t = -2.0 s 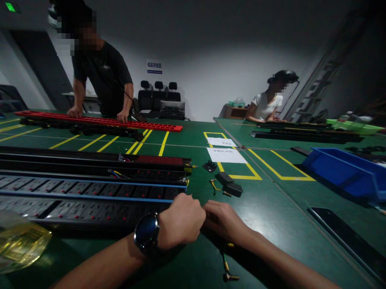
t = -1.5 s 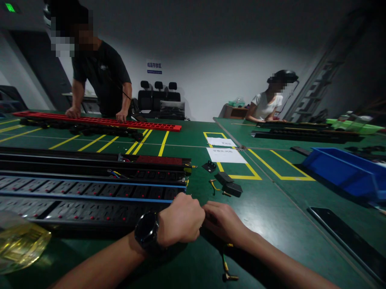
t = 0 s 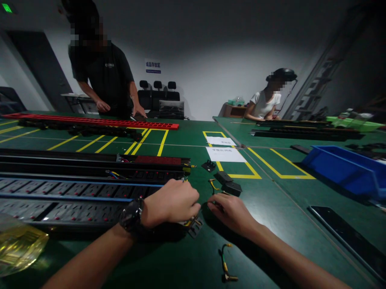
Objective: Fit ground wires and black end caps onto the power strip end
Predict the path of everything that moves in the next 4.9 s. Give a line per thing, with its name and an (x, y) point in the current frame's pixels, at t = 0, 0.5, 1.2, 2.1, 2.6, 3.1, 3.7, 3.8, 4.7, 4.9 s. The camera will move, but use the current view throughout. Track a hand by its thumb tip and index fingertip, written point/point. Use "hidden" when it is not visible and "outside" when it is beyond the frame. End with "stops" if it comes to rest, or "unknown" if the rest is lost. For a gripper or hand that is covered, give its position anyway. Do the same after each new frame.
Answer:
yellow-green ground wire: (224, 262) (224, 262) (224, 262) (220, 203) (227, 196) (227, 196) (221, 191) (222, 192) (214, 196) (210, 200)
left hand: (197, 203)/(188, 207) (190, 185)/(185, 188) (191, 195)/(190, 194) (194, 192)/(189, 194) stops
right hand: (211, 204)/(209, 208) (212, 205)/(209, 208) (212, 205)/(212, 211) (220, 194)/(221, 195) (234, 179)/(234, 182) (238, 180)/(237, 180) (227, 194)/(219, 192) (228, 194)/(220, 192) (219, 198)/(216, 199) (218, 202)/(212, 204)

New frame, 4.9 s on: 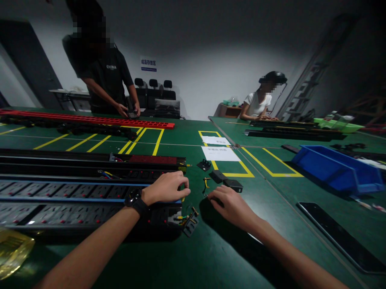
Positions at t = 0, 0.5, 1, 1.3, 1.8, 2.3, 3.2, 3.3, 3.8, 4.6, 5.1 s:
left hand: (188, 191)/(185, 191) (188, 190)/(185, 191) (189, 186)/(185, 190) (184, 193)/(184, 192) (184, 195)/(185, 189) (184, 192)/(183, 189) (180, 199)/(177, 205) (180, 200)/(175, 206) (203, 198)/(204, 201) (198, 193)/(195, 194) (204, 196)/(200, 193)
right hand: (212, 201)/(206, 203) (205, 208)/(200, 212) (210, 206)/(206, 209) (208, 205)/(206, 208) (208, 206)/(205, 209) (208, 205)/(204, 208) (209, 192)/(208, 192) (210, 190)/(209, 190) (210, 199)/(206, 200) (210, 202)/(211, 205) (211, 190)/(210, 193)

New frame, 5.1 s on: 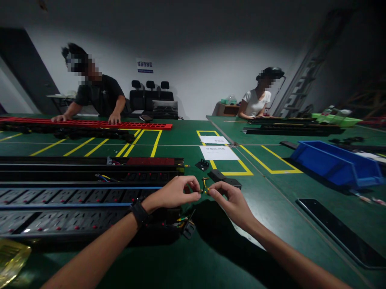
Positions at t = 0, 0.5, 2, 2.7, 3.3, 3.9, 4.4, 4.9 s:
yellow-green ground wire: (204, 192) (205, 189) (200, 187) (188, 191) (188, 178) (184, 182) (186, 184) (189, 186)
left hand: (202, 197)/(198, 194) (202, 189)/(198, 191) (201, 189)/(196, 188) (190, 181)/(188, 184) (183, 189)/(182, 184) (177, 192)/(178, 190) (176, 191)/(178, 191) (179, 192)/(181, 194)
right hand: (209, 190)/(208, 194) (209, 188)/(209, 193) (207, 196)/(203, 189) (206, 192)/(204, 192) (204, 196)/(203, 196) (205, 197)/(203, 198) stops

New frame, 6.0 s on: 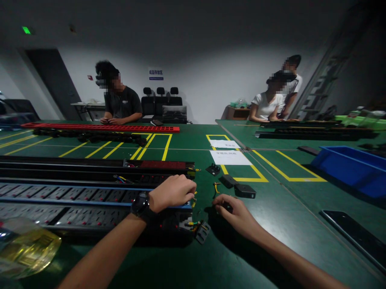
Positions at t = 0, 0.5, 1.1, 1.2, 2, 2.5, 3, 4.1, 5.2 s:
yellow-green ground wire: (195, 195) (197, 200) (197, 201) (197, 201) (198, 202) stops
left hand: (192, 195)/(190, 197) (193, 198)/(195, 199) (195, 199)/(194, 202) stops

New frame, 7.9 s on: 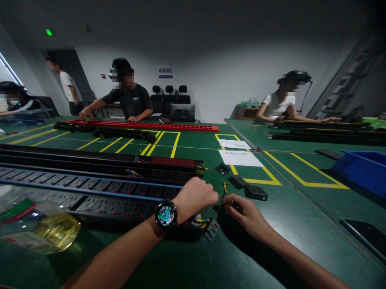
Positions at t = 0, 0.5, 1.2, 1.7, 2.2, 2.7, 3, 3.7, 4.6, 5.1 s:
black plastic end cap: (256, 193) (256, 193) (256, 193) (256, 193) (256, 193) (255, 191) (254, 187) (226, 195) (215, 203) (213, 207)
right hand: (225, 206)/(223, 208) (225, 206)/(222, 207) (226, 206)/(222, 206) (226, 206)/(222, 207) (234, 197)/(228, 196) (259, 183)/(263, 183) (258, 182)/(256, 177) (232, 197)/(236, 198) (225, 204)/(218, 199) (221, 213)/(213, 207)

